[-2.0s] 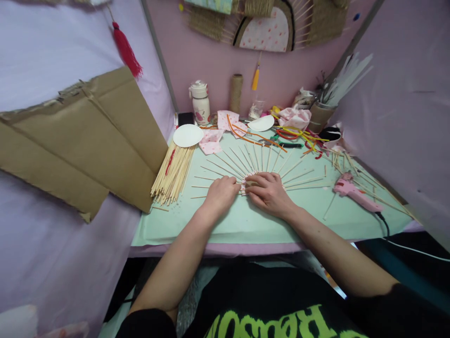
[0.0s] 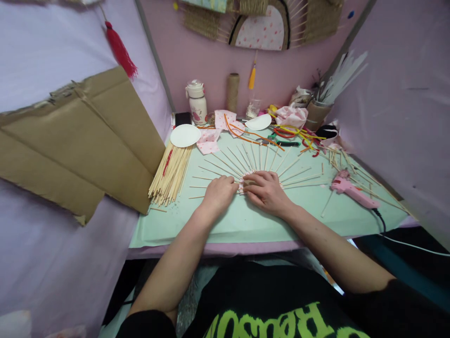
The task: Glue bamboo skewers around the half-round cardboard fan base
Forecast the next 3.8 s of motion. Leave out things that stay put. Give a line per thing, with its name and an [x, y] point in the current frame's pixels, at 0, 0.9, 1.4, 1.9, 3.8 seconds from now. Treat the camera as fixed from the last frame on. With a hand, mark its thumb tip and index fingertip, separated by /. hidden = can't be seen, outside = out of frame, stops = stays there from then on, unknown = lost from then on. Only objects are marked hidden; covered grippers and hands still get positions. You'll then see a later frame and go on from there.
left hand: [235, 190]/[235, 192] [235, 190]/[235, 192] [234, 190]/[234, 193] [232, 189]/[236, 187] [217, 180]/[223, 183]

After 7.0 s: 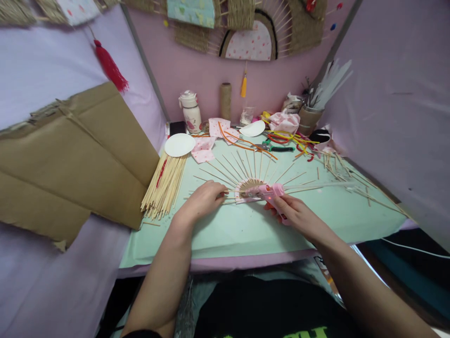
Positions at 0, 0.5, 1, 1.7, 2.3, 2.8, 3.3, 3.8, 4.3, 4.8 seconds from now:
left hand: [223, 196]/[227, 199] [221, 194]/[226, 197] [222, 193]/[226, 196] [222, 192]/[225, 196] [224, 188]/[227, 192] [220, 185]/[223, 188] [213, 180]/[214, 187] [211, 183]/[215, 182] stops

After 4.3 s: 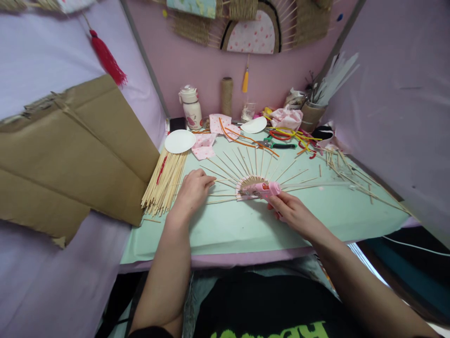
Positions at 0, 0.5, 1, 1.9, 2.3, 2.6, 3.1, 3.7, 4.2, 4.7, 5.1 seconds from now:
pink hot glue gun: [268, 192] [268, 192] [274, 192] [328, 176] [350, 183] [365, 188] stops
left hand: [211, 181]/[217, 180] [212, 183]/[217, 181] [213, 184]/[218, 183] [218, 183]/[219, 187] [218, 185]/[224, 189] [216, 185]/[222, 192] [215, 189]/[221, 196] [217, 188]/[222, 195] stops
right hand: [266, 194]/[268, 207] [267, 194]/[270, 207] [272, 195]/[274, 208] [320, 182]/[318, 178] unknown

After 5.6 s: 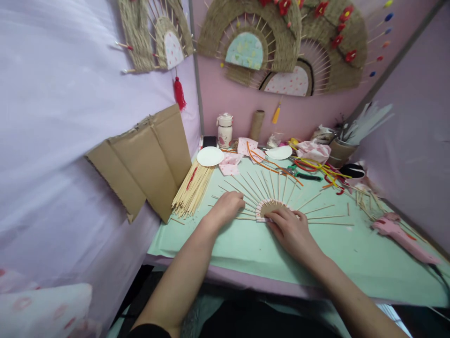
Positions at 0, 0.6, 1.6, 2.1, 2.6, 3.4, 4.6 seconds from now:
thin bamboo skewer: [235, 203] [234, 203] [234, 203] [234, 203] [234, 203] [235, 203] [224, 199]

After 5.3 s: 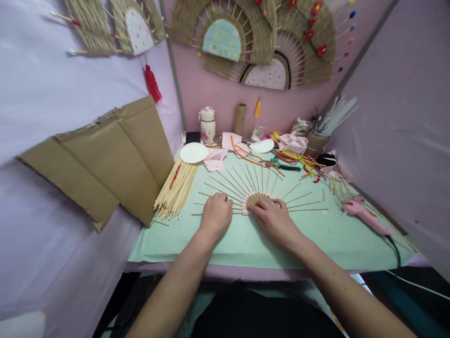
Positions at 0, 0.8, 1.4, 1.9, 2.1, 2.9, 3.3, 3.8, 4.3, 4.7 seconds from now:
left hand: [229, 205]/[230, 208] [229, 205]/[230, 208] [229, 203]/[232, 204] [232, 205]/[237, 205] stops

